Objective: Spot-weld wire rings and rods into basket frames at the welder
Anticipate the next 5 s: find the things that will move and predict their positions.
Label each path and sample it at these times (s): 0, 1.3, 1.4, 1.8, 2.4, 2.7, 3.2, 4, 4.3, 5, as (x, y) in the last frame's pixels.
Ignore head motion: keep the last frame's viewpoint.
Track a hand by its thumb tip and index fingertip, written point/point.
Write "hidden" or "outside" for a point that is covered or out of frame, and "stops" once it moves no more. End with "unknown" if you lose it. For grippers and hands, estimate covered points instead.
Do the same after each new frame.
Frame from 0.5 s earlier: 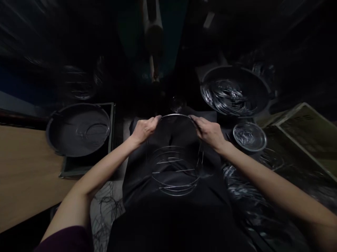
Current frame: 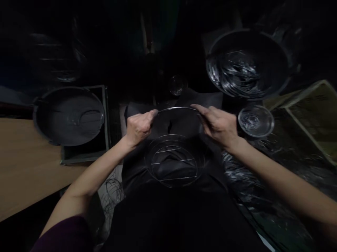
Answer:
round wire basket frame: (174, 148) (167, 137) (168, 134) (159, 123) (159, 121) (156, 118) (156, 116) (167, 108) (153, 106) (147, 101)
left hand: (152, 118)/(158, 112) (148, 76)/(152, 78) (145, 68)/(148, 70) (133, 56)/(139, 55) (136, 49)/(138, 53) (133, 47)/(135, 55) (131, 45)/(132, 56) (115, 107)/(127, 111) (126, 110)/(130, 112) (114, 104)/(126, 107)
right hand: (200, 116)/(191, 105) (175, 77)/(160, 67) (174, 69)/(159, 60) (169, 54)/(156, 47) (161, 49)/(156, 47) (159, 47)/(159, 49) (161, 43)/(164, 54) (215, 38)/(207, 52) (218, 76)/(208, 75) unknown

